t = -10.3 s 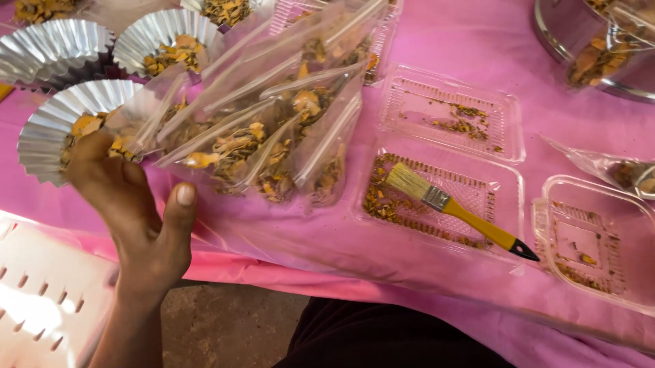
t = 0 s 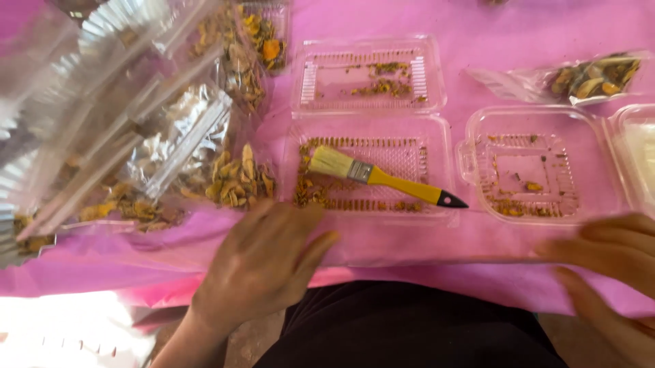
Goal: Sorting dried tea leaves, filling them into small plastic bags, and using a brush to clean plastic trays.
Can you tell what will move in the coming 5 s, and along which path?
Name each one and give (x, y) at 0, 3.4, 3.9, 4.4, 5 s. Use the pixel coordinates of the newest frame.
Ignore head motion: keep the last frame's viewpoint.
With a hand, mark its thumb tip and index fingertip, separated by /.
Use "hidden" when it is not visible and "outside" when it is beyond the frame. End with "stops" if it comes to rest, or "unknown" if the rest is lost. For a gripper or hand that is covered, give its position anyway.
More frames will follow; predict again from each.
clear clamshell tray filled with dried pieces: (251, 26) hidden hidden hidden (260, 7)
round bright orange dried slice: (271, 49) (271, 49) (271, 49) (271, 49) (284, 13)
left hand: (335, 238)/(323, 224) (348, 198)/(329, 208) (344, 198)/(327, 210) stops

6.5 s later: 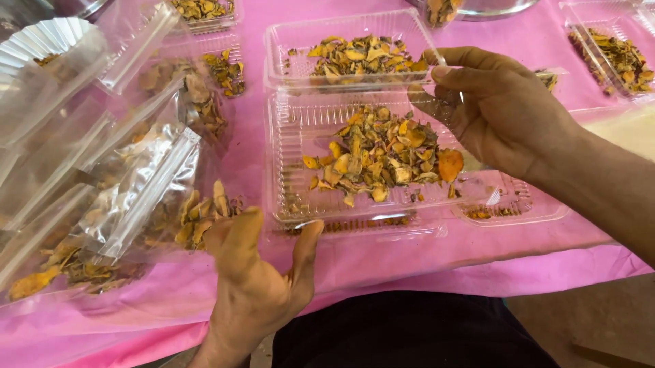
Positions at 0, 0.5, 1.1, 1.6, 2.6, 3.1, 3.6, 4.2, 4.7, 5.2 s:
clear clamshell tray filled with dried pieces: (366, 118) (348, 144) (351, 145) (362, 137) stops
round bright orange dried slice: (449, 164) (423, 190) (417, 192) (417, 192) (412, 199) (428, 187) (415, 185) (356, 180) (341, 177) (345, 171)
left hand: (315, 227)/(257, 218) (317, 242)/(300, 251) (300, 265)/(306, 227) (365, 257)/(330, 213) (375, 251)/(334, 229) (395, 244)/(354, 226) (383, 211)/(381, 220) (342, 196)/(345, 188) (327, 194)/(326, 193) (334, 193)/(330, 200)
right hand: (437, 73)/(440, 58) (420, 98)/(407, 85) (438, 124)/(407, 108) (424, 184)/(401, 164) (426, 198)/(425, 188) (428, 202)/(419, 183) (423, 200)/(429, 188) (542, 165)/(536, 124) (529, 158)/(533, 143) unknown

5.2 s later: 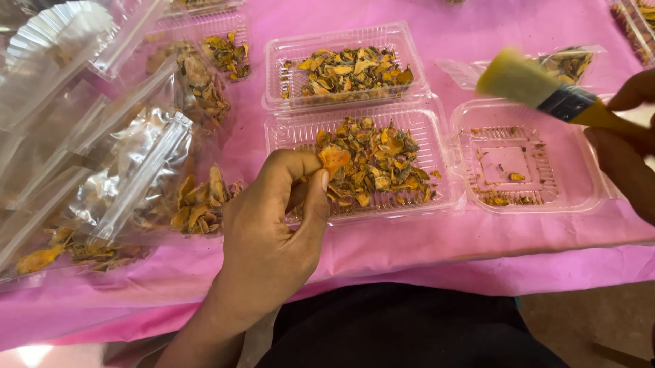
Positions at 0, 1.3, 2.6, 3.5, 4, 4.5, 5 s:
yellow-handled paintbrush: hidden (463, 229) (419, 160) (440, 245) (487, 168) (605, 115) (452, 102)
round bright orange dried slice: (334, 158) (339, 144) (376, 171) (332, 146) (338, 164) (542, 112) hidden
left hand: (325, 181)/(321, 187) (334, 167)/(325, 182) (361, 192)/(367, 172) (330, 171)/(339, 177) (330, 182)/(337, 189) (331, 175)/(328, 152) (323, 176)/(326, 169)

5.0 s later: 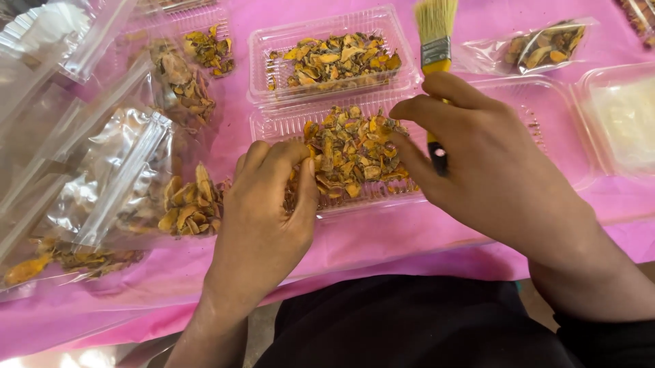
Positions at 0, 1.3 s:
yellow-handled paintbrush: (437, 86) (407, 132)
left hand: (311, 169)/(313, 162) (338, 183)/(336, 184)
right hand: (402, 133)/(393, 124) (373, 148)/(369, 148)

